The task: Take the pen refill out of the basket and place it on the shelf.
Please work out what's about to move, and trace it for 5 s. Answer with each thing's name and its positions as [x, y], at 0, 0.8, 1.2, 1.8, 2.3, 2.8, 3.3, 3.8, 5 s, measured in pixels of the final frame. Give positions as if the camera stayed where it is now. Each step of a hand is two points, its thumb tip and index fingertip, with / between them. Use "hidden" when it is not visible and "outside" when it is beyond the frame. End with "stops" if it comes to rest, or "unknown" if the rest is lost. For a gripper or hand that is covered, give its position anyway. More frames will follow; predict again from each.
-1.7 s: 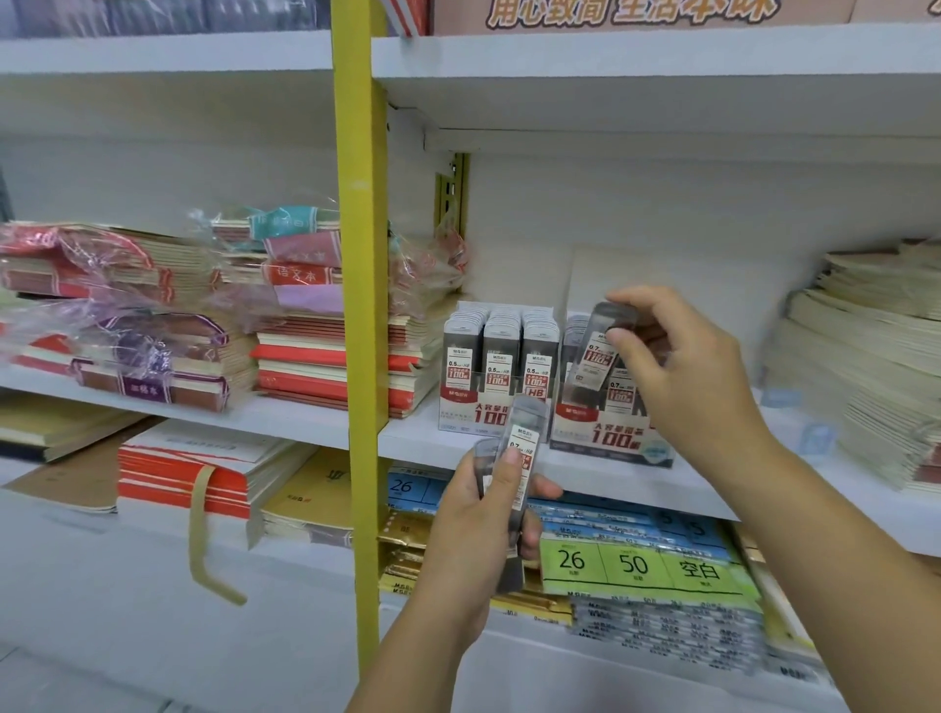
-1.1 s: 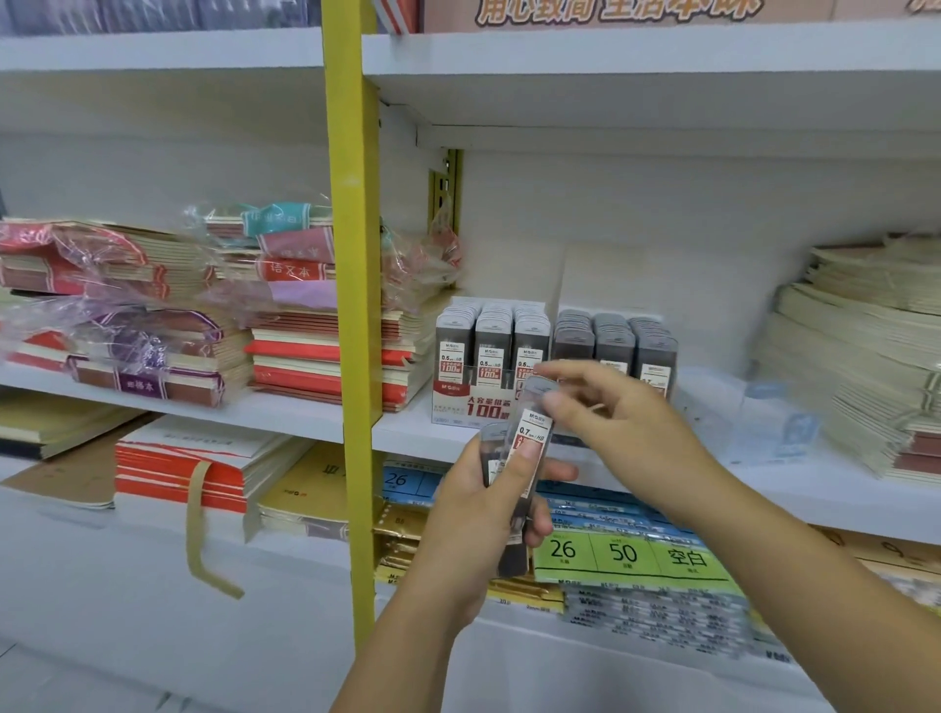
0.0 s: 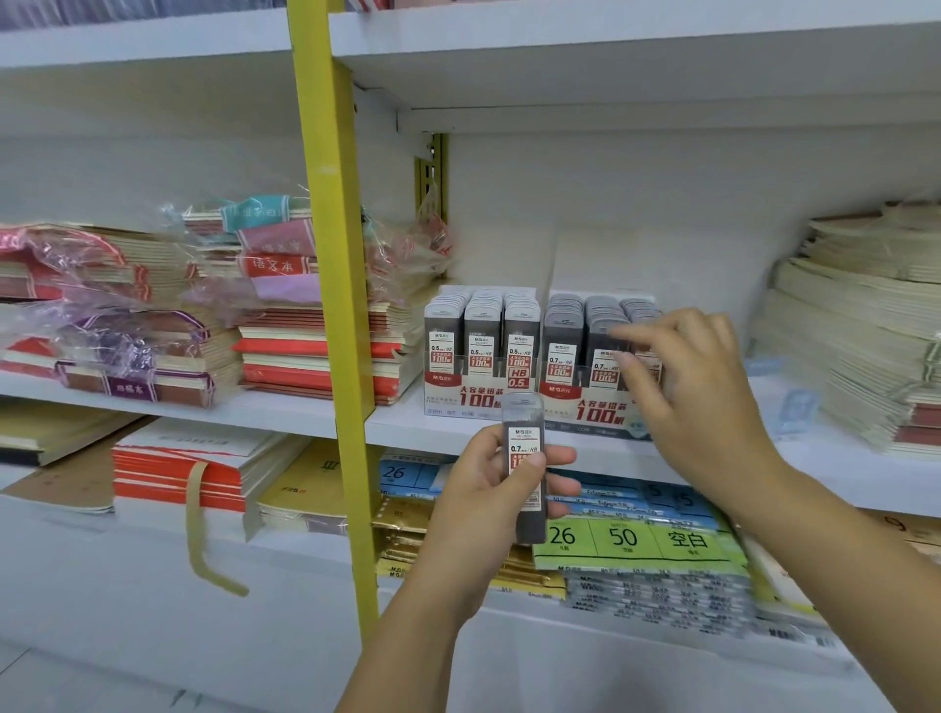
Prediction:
grey pencil lead refill case: [525, 470] [664, 336] [649, 369] stops
grey pencil lead refill case: hidden hidden hidden hidden outside outside outside [517, 647] [560, 350]
grey pencil lead refill case: hidden hidden hidden outside outside outside outside [420, 679] [438, 418]
left hand: [537, 444]/[542, 416] [605, 469]/[580, 393] [557, 495]/[559, 443] outside outside outside outside [463, 685]/[466, 675] [444, 415]/[444, 395]
right hand: [619, 353]/[610, 329] [685, 308]/[674, 271] [691, 354]/[678, 310] outside outside outside outside [565, 631]/[566, 617] [526, 293]/[518, 280]

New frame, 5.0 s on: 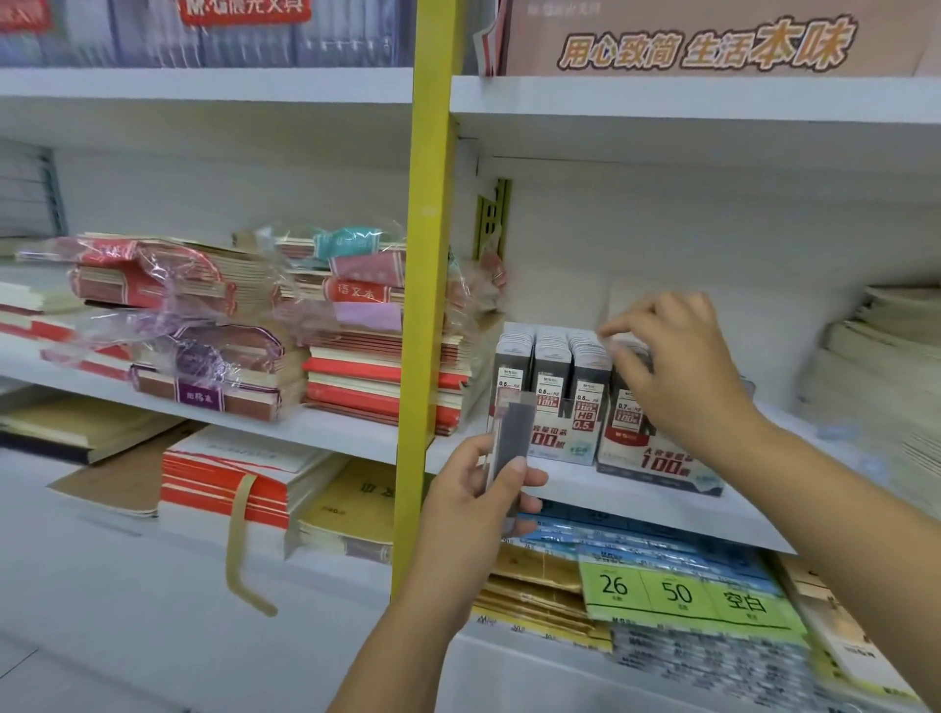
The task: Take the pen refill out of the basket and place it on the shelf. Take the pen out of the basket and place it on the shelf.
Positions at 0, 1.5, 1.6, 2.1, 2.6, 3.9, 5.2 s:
grey pencil lead refill case: [512, 456] [715, 365] [693, 384] [678, 415] stops
clear plastic pen holder: [816, 448] [816, 448] [816, 448] [817, 452] [798, 454] hidden [780, 458]
left hand: [519, 454]/[521, 434] [637, 480]/[622, 405] [637, 482]/[623, 409] [663, 486]/[653, 413] [695, 526]/[695, 443] outside outside
right hand: [604, 341]/[595, 327] [713, 362]/[723, 314] [694, 377]/[693, 327] [868, 429]/[845, 372] [799, 476]/[803, 410] outside outside

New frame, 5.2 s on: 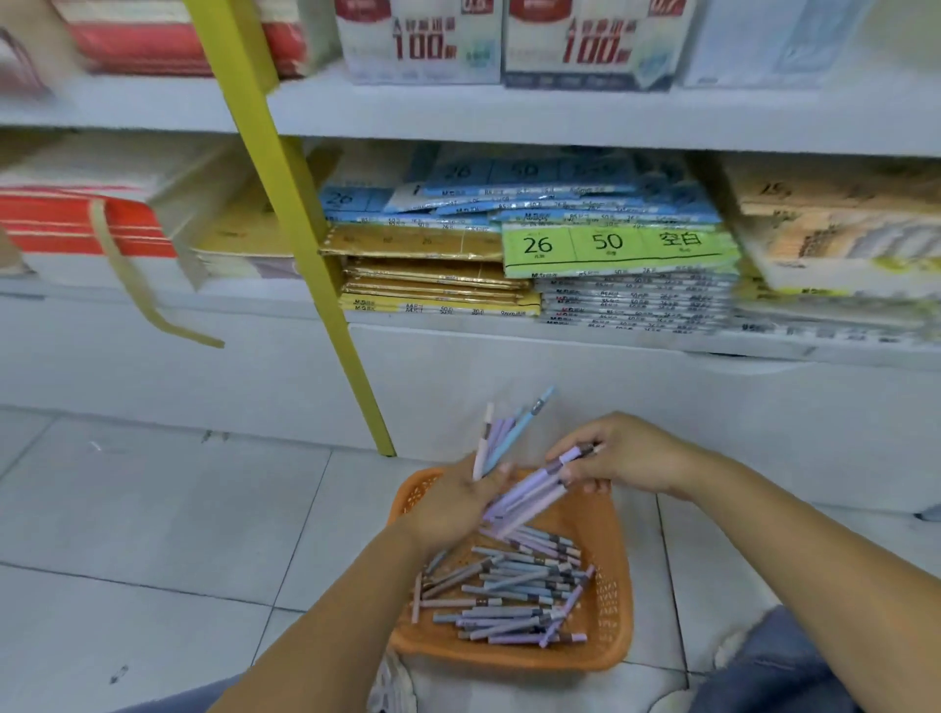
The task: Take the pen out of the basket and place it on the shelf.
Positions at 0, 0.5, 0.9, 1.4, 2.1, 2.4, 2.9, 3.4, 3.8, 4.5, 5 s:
light blue pen: [519, 426] [595, 278] [589, 191] outside outside outside outside outside stops
pale pink pen: [529, 512] [571, 397] [582, 353] [616, 120] outside outside outside outside outside outside outside
lavender pen: [518, 492] [568, 331] [598, 268] outside outside outside outside outside outside outside outside
left hand: [507, 462]/[510, 460] [594, 322]/[600, 329] [640, 278]/[629, 268] [666, 59]/[672, 42] outside outside outside outside outside outside outside
right hand: [561, 476]/[552, 467] [601, 318]/[618, 269] [626, 199]/[645, 89] outside outside outside outside outside outside outside outside

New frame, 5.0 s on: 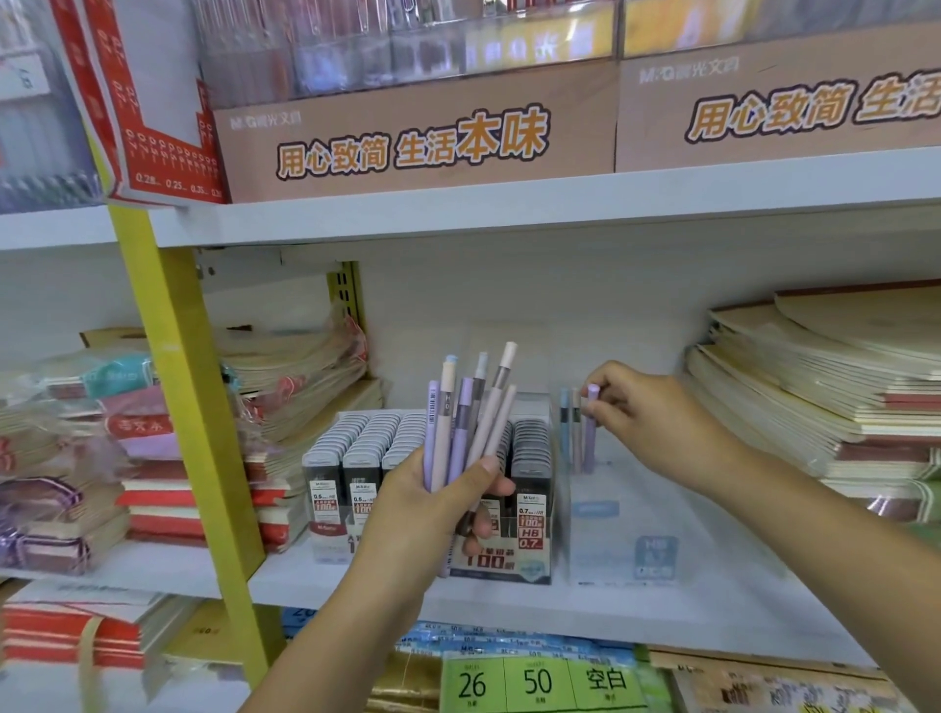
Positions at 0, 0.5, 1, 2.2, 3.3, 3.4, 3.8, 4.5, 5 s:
pale pink pen: [491, 412] [493, 413] [546, 415] [573, 441] [573, 441] [573, 441] [573, 441] hidden hidden
pale pink pen: [496, 437] [497, 438] hidden [507, 449] [604, 418] [598, 421] [588, 429] [581, 443] [581, 443]
grey pen: [475, 401] [478, 406] [510, 413] [498, 427] [481, 410] [482, 411] [485, 409] [507, 412] [624, 369]
light blue pen: hidden hidden [488, 377] [458, 405] [439, 377] [441, 374] [445, 374] [469, 370] [486, 379]
pale pink pen: [443, 426] [444, 427] [474, 435] [444, 440] [426, 424] [428, 424] [428, 424] [444, 424] [462, 425]
lavender pen: [431, 441] [432, 441] [462, 447] [455, 458] [443, 443] [445, 442] [443, 441] [462, 441] [477, 444]
left hand: [485, 459]/[486, 449] [488, 460]/[489, 452] [523, 476]/[520, 462] [505, 475]/[498, 458] [473, 447]/[478, 439] [474, 447]/[481, 439] [474, 447]/[479, 438] [497, 446]/[499, 433] [513, 450]/[519, 438]
right hand: [583, 401]/[586, 399] [588, 406]/[591, 397] [571, 364]/[575, 350] [552, 401]/[541, 404] [597, 412]/[604, 381] [595, 421]/[596, 374] [577, 423]/[582, 385] [556, 383]/[543, 352] [639, 329]/[656, 305]

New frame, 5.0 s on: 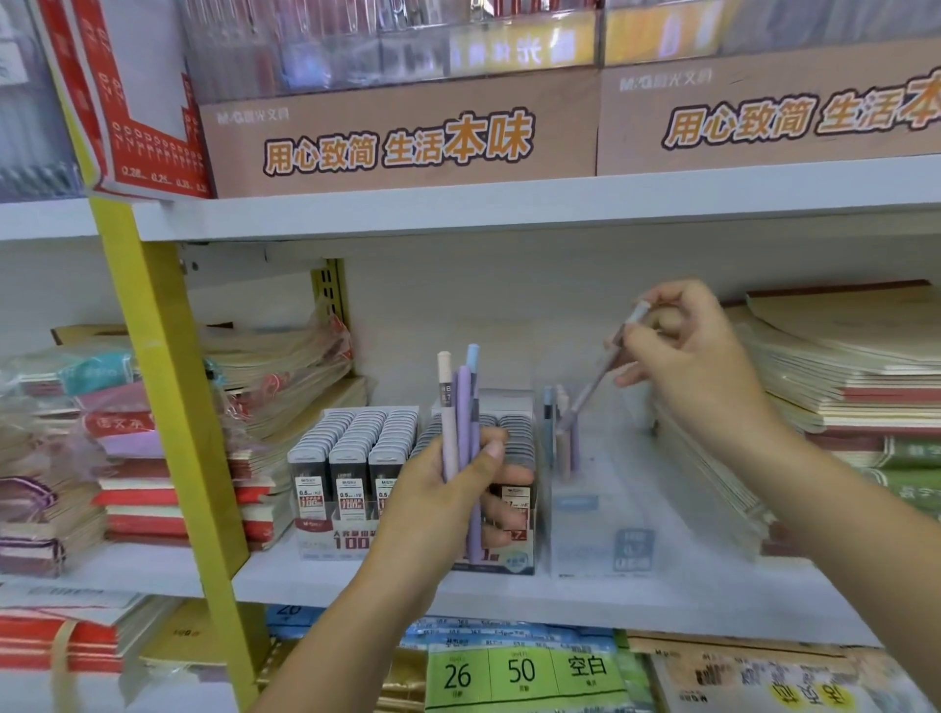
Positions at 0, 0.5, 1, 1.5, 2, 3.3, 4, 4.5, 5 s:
grey pen: [604, 365] [587, 419] [587, 430] stops
lavender pen: [475, 463] [470, 441] [482, 446] [612, 384] [584, 431] [575, 444] stops
light blue pen: [472, 375] [468, 377] [483, 387] [512, 426] [498, 422] [595, 495] [548, 430] [549, 445] [549, 445]
pale pink pen: [448, 420] [439, 422] [443, 425] [457, 433] [451, 436] [448, 519] [459, 481] [473, 508] [566, 639]
lavender pen: hidden [460, 434] [471, 436] [491, 438] [477, 438] [486, 522] [446, 492] [451, 522] [520, 645]
lavender pen: [463, 438] [450, 434] [459, 437] [480, 438] [467, 438] [475, 523] [441, 497] [445, 526] [506, 651]
left hand: [498, 444]/[504, 432] [487, 444]/[498, 448] [499, 451]/[517, 443] [524, 463]/[540, 462] [503, 455]/[527, 452] [505, 542]/[527, 528] [475, 502]/[479, 534] [490, 533]/[498, 560] [548, 665]/[575, 690]
right hand: [618, 327]/[635, 304] [577, 397]/[587, 379] [581, 387]/[584, 375] [647, 332]/[655, 322] [580, 408]/[587, 400] [633, 446]/[643, 423] [541, 407]/[545, 387] [566, 409]/[548, 390] [566, 612]/[577, 563]

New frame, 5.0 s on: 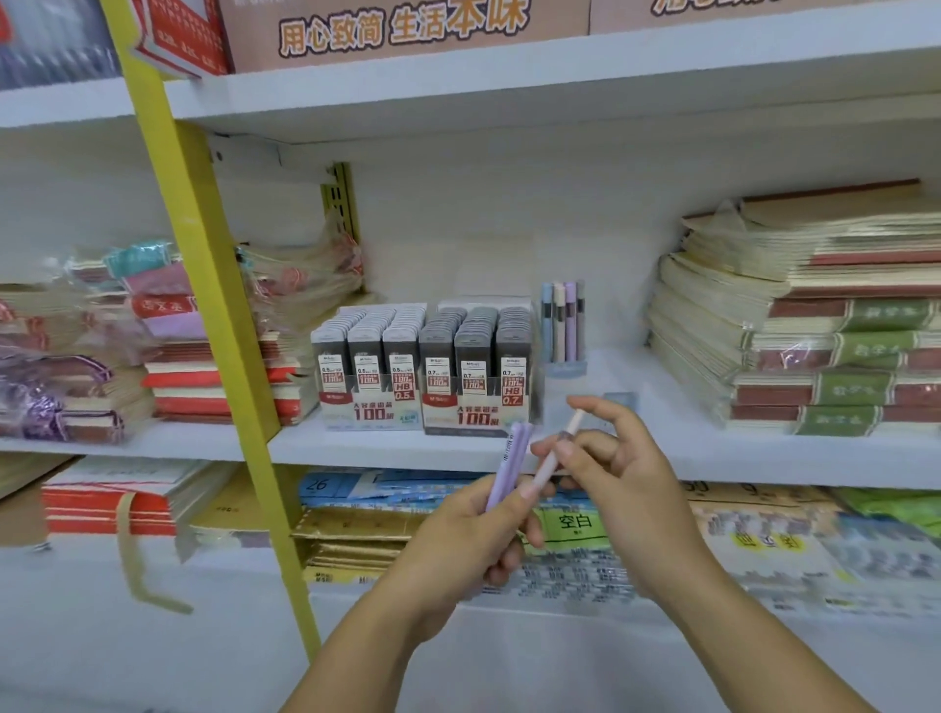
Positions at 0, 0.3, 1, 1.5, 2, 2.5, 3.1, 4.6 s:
pale pink pen: [553, 459] [605, 393] [569, 317] hidden hidden hidden hidden hidden
lavender pen: [515, 465] [486, 423] [481, 368] [508, 354] [500, 383] [604, 275] [575, 320] [579, 321]
lavender pen: [503, 469] [476, 429] [466, 376] [491, 367] [456, 354] [466, 334] [479, 345] [593, 291]
left hand: [537, 477]/[559, 495] [494, 428]/[522, 445] [483, 383]/[508, 390] [504, 374]/[531, 379] [495, 372]/[504, 371] [471, 344]/[498, 342] [478, 360]/[507, 370] [562, 395]/[529, 305]
right hand: [554, 439]/[564, 401] [644, 364]/[668, 332] [559, 302]/[570, 275] [503, 339]/[492, 318] [538, 393]/[531, 391] [604, 268]/[602, 202] [570, 303]/[575, 279] [593, 282]/[593, 235]

